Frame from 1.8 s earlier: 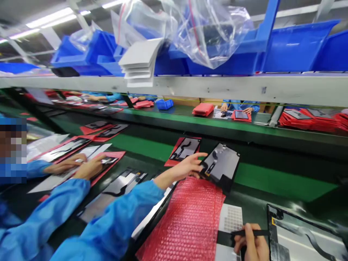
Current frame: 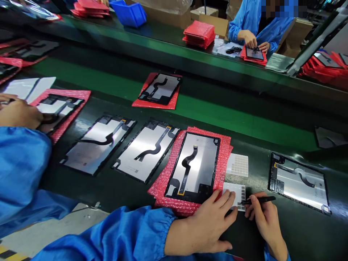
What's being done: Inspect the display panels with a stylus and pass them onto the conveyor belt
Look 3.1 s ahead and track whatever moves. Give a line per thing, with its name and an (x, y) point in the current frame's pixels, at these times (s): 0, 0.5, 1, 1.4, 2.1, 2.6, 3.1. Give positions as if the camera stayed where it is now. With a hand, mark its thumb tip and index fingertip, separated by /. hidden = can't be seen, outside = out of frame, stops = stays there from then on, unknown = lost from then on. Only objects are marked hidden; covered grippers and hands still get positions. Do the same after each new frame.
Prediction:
black stylus-like tweezers: (259, 200) (258, 184) (232, 155) (231, 156) (231, 155) (231, 156) (248, 157)
left hand: (234, 248)/(236, 207) (232, 250)/(232, 210) (207, 181)/(214, 168) (205, 182)/(213, 167) (207, 183)/(215, 165) (207, 183)/(215, 165) (207, 179)/(216, 162)
right hand: (251, 197)/(250, 200) (254, 180)/(250, 185) (228, 149)/(227, 156) (225, 151)/(225, 158) (225, 150)/(224, 158) (226, 151)/(224, 159) (243, 152)/(241, 159)

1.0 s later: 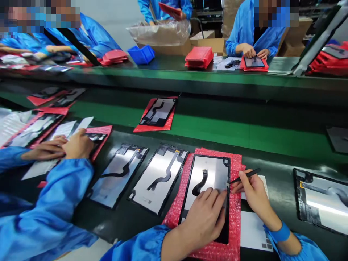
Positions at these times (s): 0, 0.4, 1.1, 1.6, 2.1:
black stylus-like tweezers: (246, 175) (245, 176) (245, 176) (245, 176) (265, 177)
left hand: (222, 209)/(227, 193) (219, 210)/(227, 191) (222, 212)/(228, 189) (222, 211)/(228, 188) (221, 206)/(229, 185)
right hand: (239, 171)/(240, 176) (237, 172)/(238, 178) (237, 172)/(237, 179) (238, 172)/(237, 180) (257, 172)/(256, 178)

